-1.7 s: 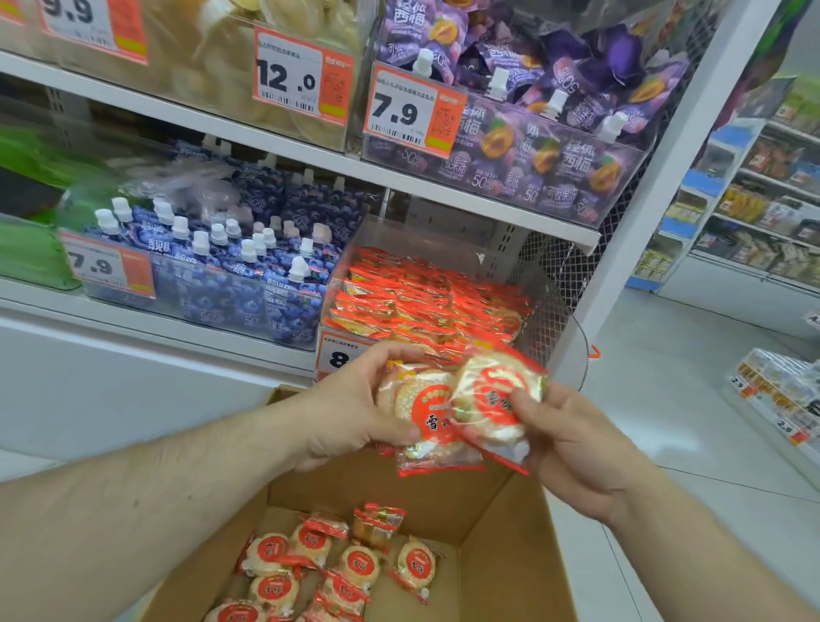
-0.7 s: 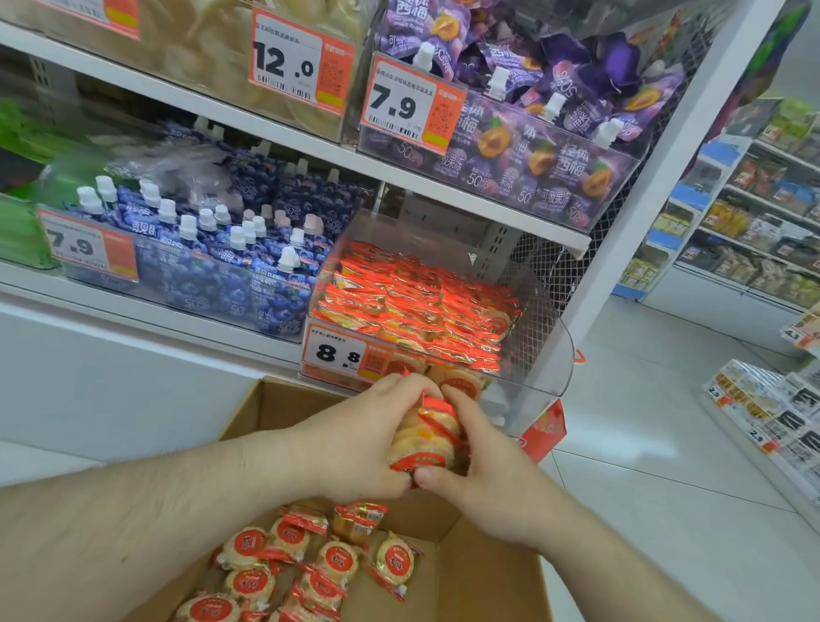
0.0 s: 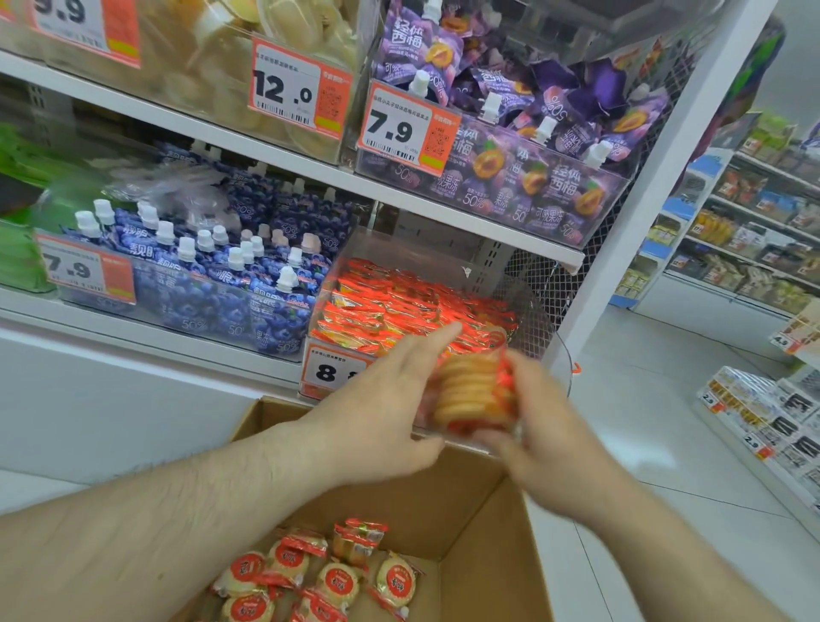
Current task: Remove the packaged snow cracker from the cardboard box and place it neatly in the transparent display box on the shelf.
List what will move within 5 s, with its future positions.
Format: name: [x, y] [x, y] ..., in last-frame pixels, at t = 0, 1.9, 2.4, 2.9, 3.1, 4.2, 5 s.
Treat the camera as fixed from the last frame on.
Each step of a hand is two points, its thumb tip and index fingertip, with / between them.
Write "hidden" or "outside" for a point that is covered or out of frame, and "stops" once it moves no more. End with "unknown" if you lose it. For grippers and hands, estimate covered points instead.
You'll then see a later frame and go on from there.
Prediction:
stack of red-wrapped snow crackers: hidden outside outside outside [405, 609] [433, 412] [553, 404]
right hand: [468, 437]/[478, 354] [385, 494]/[389, 503] unknown

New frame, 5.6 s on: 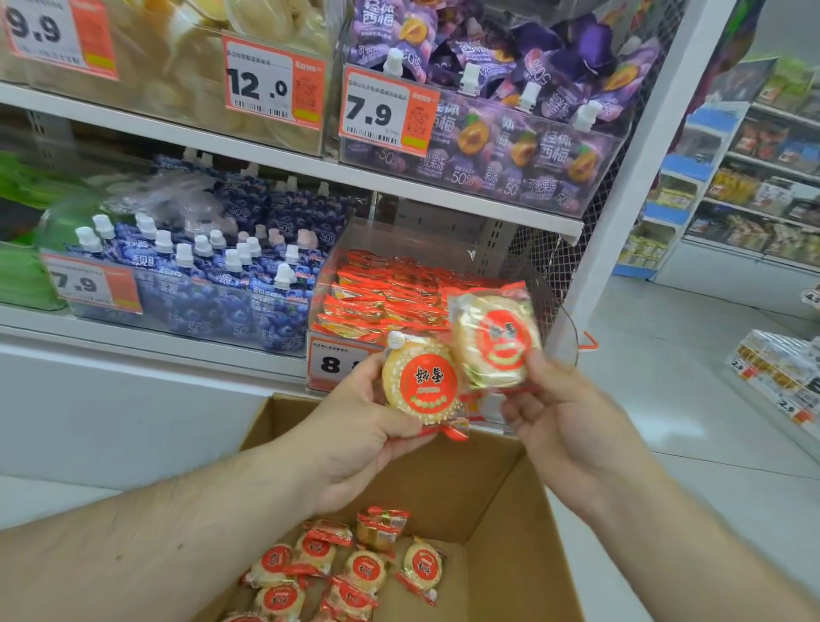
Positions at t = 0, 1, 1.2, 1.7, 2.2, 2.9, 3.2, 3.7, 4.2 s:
stack of red-wrapped snow crackers: [484, 349] [558, 327] [526, 340] [455, 415] [447, 459] [454, 396] [454, 378] [437, 401] [424, 418]
left hand: [425, 434]/[427, 356] [396, 373]/[396, 313] [412, 395]/[413, 331] [373, 372]/[368, 373] [445, 522]/[452, 456] [419, 376]/[441, 364] [426, 411]/[431, 360] [473, 439]/[450, 390] [433, 481]/[426, 397]
right hand: [518, 352]/[524, 361] [582, 340]/[549, 322] [554, 355]/[523, 336] [457, 433]/[465, 374] [438, 462]/[433, 344] [485, 398]/[475, 360] [507, 369]/[471, 357] [454, 385]/[469, 342] [417, 459]/[458, 336]

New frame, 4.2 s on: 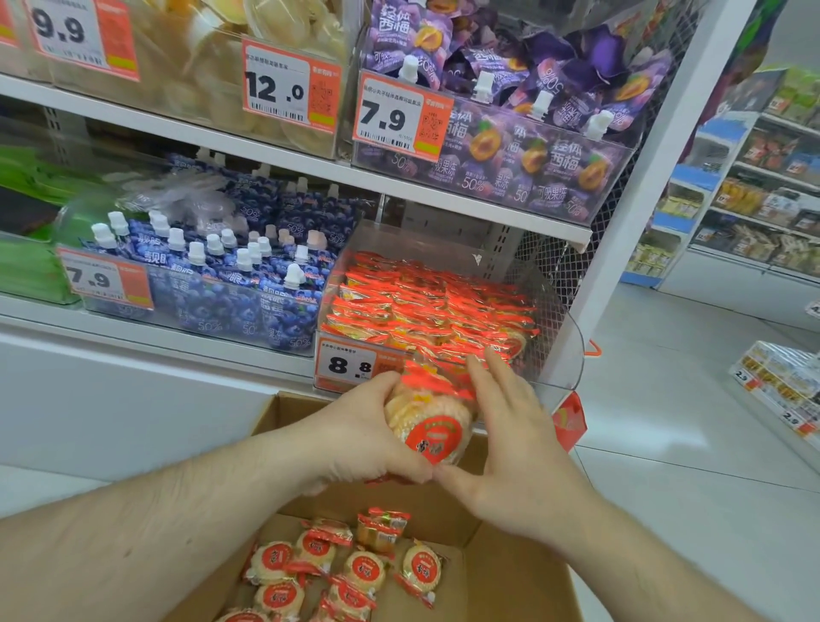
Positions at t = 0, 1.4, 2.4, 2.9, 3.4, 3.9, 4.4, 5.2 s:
stack of red-wrapped snow crackers: [430, 421] hidden [522, 363] [522, 363] [522, 363] [522, 363] hidden hidden
stack of red-wrapped snow crackers: outside outside outside outside [416, 605] [419, 498] [419, 404] [436, 409]
left hand: [440, 483]/[434, 400] [406, 415]/[432, 342] [375, 577]/[397, 551] unknown
right hand: [424, 460]/[467, 340] [513, 363]/[513, 300] [431, 603]/[424, 594] outside [406, 619]/outside [461, 403]/[394, 438] [509, 357]/[498, 388] [475, 393]/[451, 382]

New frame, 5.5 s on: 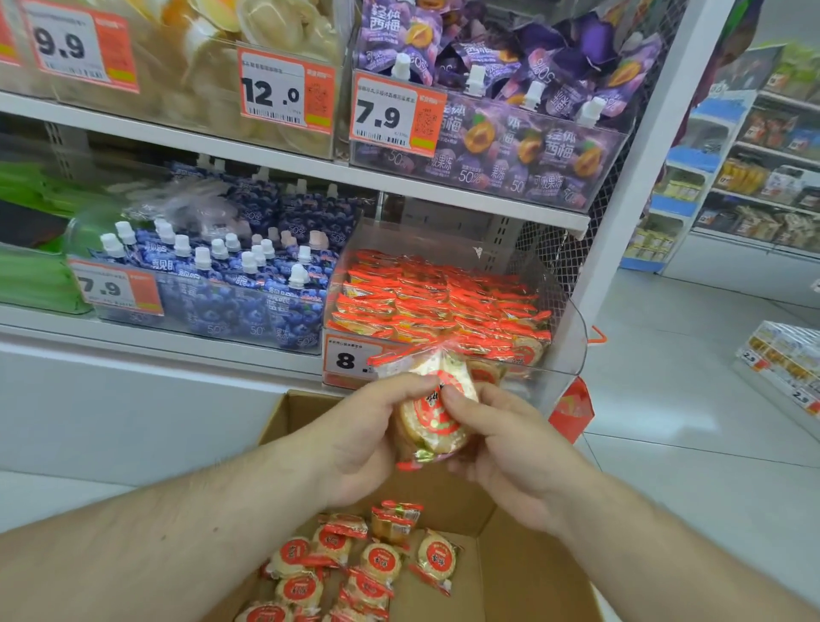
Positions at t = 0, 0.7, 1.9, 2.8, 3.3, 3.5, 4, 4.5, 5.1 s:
stack of red-wrapped snow crackers: [432, 408] [440, 394] [552, 305] [522, 372] stops
stack of red-wrapped snow crackers: outside outside outside outside outside outside outside outside [391, 480]
left hand: [449, 386]/[474, 382] [447, 415]/[452, 392] [420, 405]/[431, 330] [407, 416]/[424, 364] [343, 545]/[364, 521] unknown
right hand: [431, 395]/[424, 394] [461, 386]/[485, 357] [560, 321]/[560, 296] [514, 353]/[523, 333] [415, 562]/[424, 563] outside outside outside [403, 465]/[399, 464]

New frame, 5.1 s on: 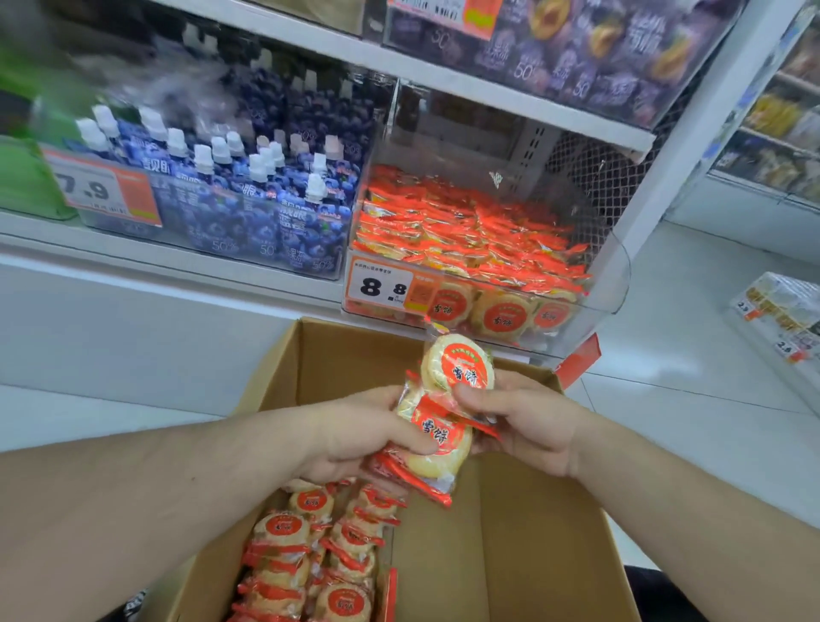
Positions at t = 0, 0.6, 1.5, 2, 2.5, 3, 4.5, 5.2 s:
stack of red-wrapped snow crackers: [442, 410] [480, 316] [507, 320] [455, 327] [463, 334] [471, 370] [594, 266] [591, 288]
left hand: [439, 450]/[446, 412] [447, 355]/[441, 299] [429, 340]/[441, 286] [447, 331]/[438, 288] [482, 339]/[463, 310] [467, 432]/[476, 313] [444, 351]/[478, 287] [444, 351]/[474, 293]
right hand: [442, 395]/[433, 393] [529, 335]/[511, 337] [550, 316]/[485, 314] [482, 338]/[453, 333] [468, 328]/[453, 322] [450, 421]/[461, 296] [614, 278]/[589, 252] [610, 298]/[591, 282]

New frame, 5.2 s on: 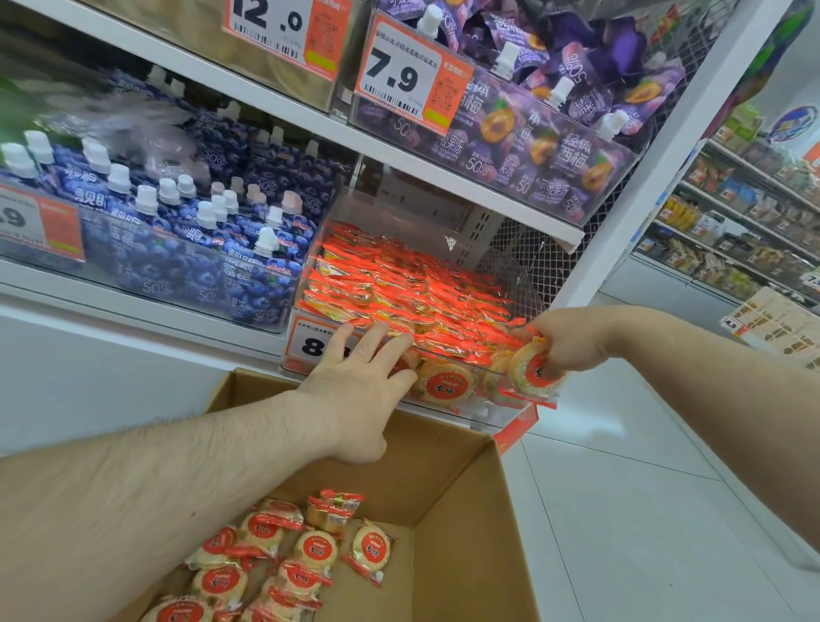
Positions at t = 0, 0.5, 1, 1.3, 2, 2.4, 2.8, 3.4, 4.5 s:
stack of red-wrapped snow crackers: [525, 369] [495, 399] stops
red-wrapped snow cracker packet: [536, 372] [542, 419] [520, 372] [440, 341] [376, 206] [360, 202] stops
red-wrapped snow cracker packet: [332, 510] [332, 510] [332, 510] [332, 510] [332, 510] [332, 510] [332, 510] [332, 510] [305, 489]
left hand: [382, 422]/[417, 362] [382, 426]/[411, 374] [417, 389]/[432, 346] [418, 332]/[422, 310] [310, 260]/[316, 205] [308, 266]/[322, 222] [312, 260]/[322, 223] [305, 454]/[311, 448] [299, 456]/[269, 438]
right hand: [543, 376]/[528, 358] [548, 391]/[537, 397] [541, 350]/[527, 352] [453, 324]/[436, 301] [385, 223]/[392, 219] [376, 216]/[386, 218] [383, 224]/[383, 233] [334, 412]/[328, 410] [314, 516]/[324, 476]

